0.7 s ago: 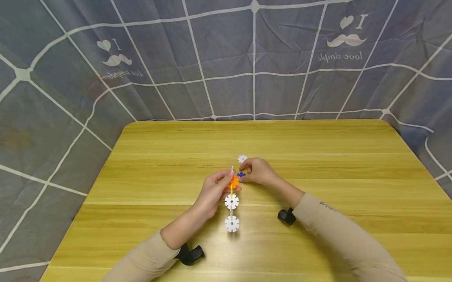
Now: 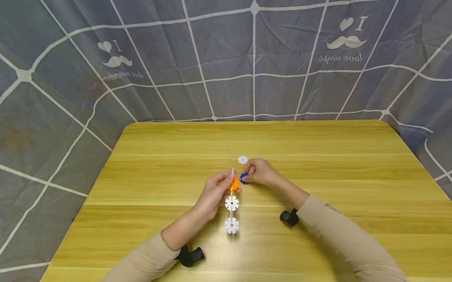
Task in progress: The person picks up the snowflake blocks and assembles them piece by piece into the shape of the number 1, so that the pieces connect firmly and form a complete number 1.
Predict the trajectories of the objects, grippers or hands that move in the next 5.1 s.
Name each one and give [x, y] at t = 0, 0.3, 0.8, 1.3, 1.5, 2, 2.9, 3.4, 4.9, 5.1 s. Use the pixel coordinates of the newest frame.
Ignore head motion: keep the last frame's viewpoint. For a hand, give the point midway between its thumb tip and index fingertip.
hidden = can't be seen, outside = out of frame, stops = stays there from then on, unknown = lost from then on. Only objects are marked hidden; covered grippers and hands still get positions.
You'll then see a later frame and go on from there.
snowflake block chain with orange, yellow and white pieces: [232, 194] [233, 195] [234, 197] [235, 201] [236, 203] [235, 200] [234, 197] [233, 201] [210, 196] [208, 194]
blue snowflake block: [244, 179] [244, 174] [241, 164] [240, 171] [242, 174] [240, 171] [239, 171] [238, 174] [212, 170] [210, 169]
left hand: [233, 175] [234, 176] [235, 177] [238, 181] [241, 184] [238, 180] [236, 175] [236, 176] [209, 173] [208, 172]
right hand: [242, 177] [240, 172] [239, 161] [238, 169] [239, 171] [238, 169] [238, 170] [238, 172] [226, 178] [224, 180]

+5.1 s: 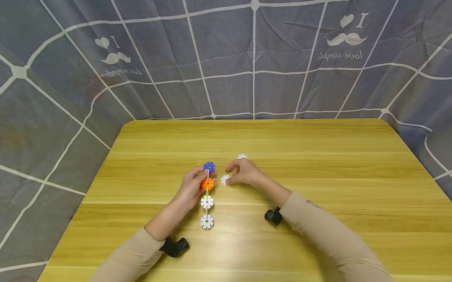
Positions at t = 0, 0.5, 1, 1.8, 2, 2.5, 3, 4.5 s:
snowflake block chain with orange, yellow and white pieces: [208, 193] [208, 193] [212, 194] [222, 200] [223, 201] [224, 201] [225, 202] [233, 199]
blue snowflake block: [209, 168] [210, 167] [214, 169] [229, 172] [230, 173] [231, 173] [232, 173] [237, 170]
white snowflake block: [225, 179] [227, 180] [232, 178] [233, 162] [235, 163] [234, 164] [234, 164] [237, 160]
left hand: [207, 171] [207, 171] [211, 172] [226, 176] [227, 176] [229, 177] [229, 177] [236, 166]
right hand: [223, 178] [224, 182] [229, 177] [232, 158] [232, 158] [231, 161] [230, 160] [235, 157]

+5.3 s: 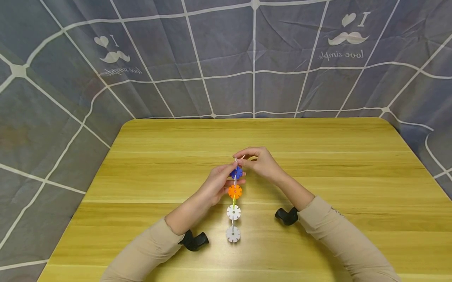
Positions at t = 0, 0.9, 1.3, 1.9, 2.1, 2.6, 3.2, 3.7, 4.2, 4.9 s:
snowflake block chain with orange, yellow and white pieces: [234, 202] [231, 205] [230, 205] [230, 206] [231, 206] [230, 207] [229, 208] [232, 205] [233, 200] [233, 188]
blue snowflake block: [237, 173] [234, 176] [233, 177] [235, 177] [235, 177] [236, 178] [239, 180] [238, 176] [234, 171] [227, 162]
white snowflake block: [236, 163] [234, 166] [235, 166] [236, 166] [235, 166] [237, 167] [239, 171] [238, 167] [233, 163] [226, 154]
white snowflake block: hidden [241, 156] [243, 159] [242, 154] [239, 155] [239, 157] [240, 162] [239, 159] [233, 155] [225, 146]
left hand: [237, 165] [235, 169] [235, 170] [237, 170] [236, 170] [237, 171] [239, 174] [236, 167] [230, 162] [222, 156]
right hand: [234, 159] [240, 156] [241, 159] [239, 153] [237, 153] [236, 155] [237, 160] [236, 156] [238, 153] [233, 181]

